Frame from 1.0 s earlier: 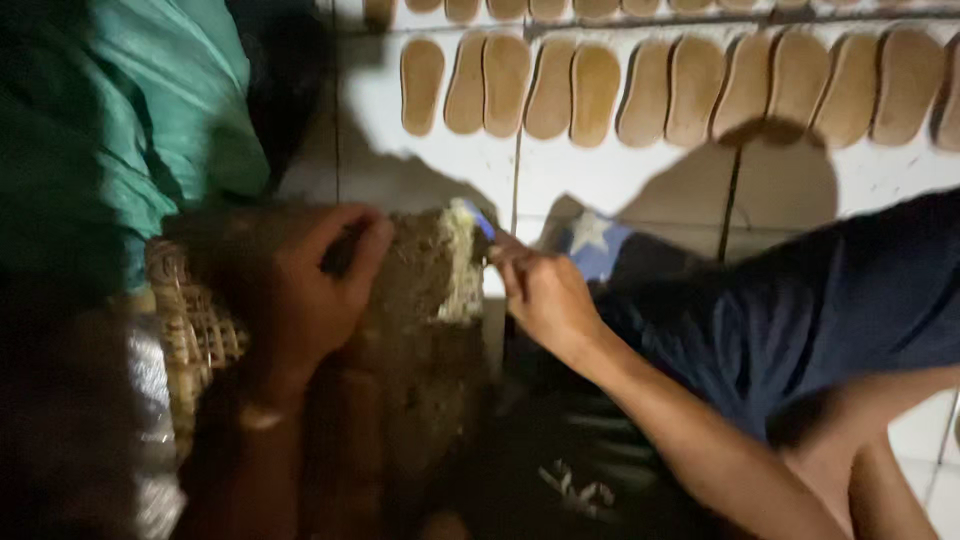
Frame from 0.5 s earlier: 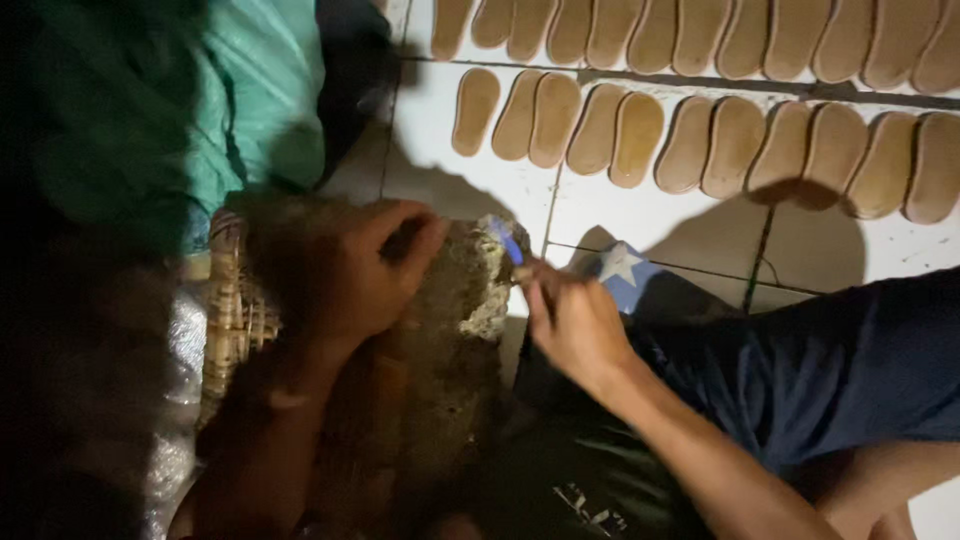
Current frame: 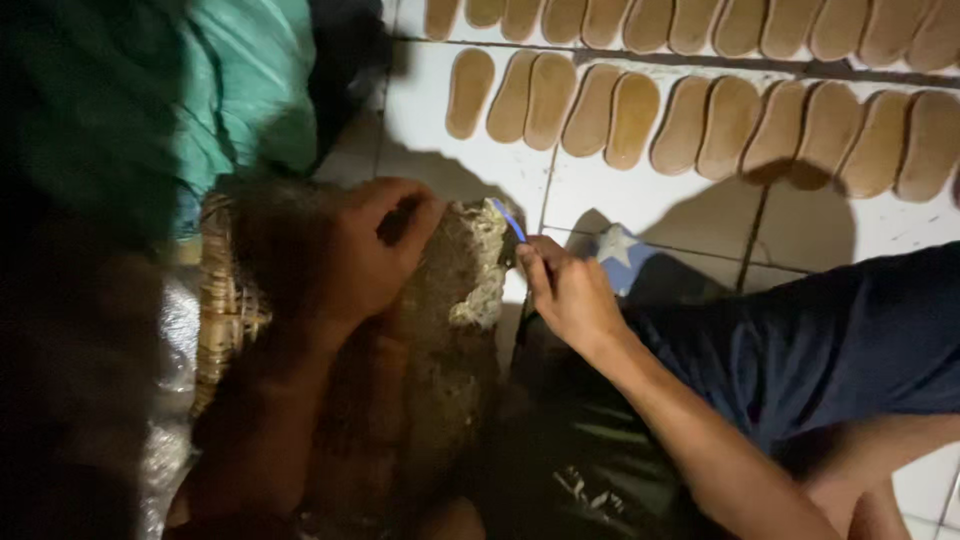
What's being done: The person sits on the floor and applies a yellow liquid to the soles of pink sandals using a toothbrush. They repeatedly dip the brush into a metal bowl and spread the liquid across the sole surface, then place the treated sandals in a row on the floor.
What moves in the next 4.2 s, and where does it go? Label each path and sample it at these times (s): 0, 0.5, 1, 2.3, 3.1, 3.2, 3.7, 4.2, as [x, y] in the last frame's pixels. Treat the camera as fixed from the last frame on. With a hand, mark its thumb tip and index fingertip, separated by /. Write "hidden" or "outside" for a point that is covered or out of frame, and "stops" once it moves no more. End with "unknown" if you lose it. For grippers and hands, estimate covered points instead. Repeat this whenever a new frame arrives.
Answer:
blue toothbrush: [516, 229] [508, 228] [509, 240] [534, 228] [535, 271] [541, 246] [560, 258] [539, 276]
left hand: [433, 200]/[422, 187] [436, 202]/[421, 189] [434, 208]/[421, 202] [435, 208]/[427, 201] [435, 209]/[425, 199] [438, 207]/[428, 201] [439, 205]/[430, 194] [424, 216]/[410, 208]
right hand: [528, 252]/[523, 248] [526, 253]/[522, 251] [514, 273]/[510, 271] [553, 273]/[547, 259] [574, 309]/[551, 288] [573, 272]/[562, 267] [592, 312]/[582, 278] [567, 323]/[563, 312]

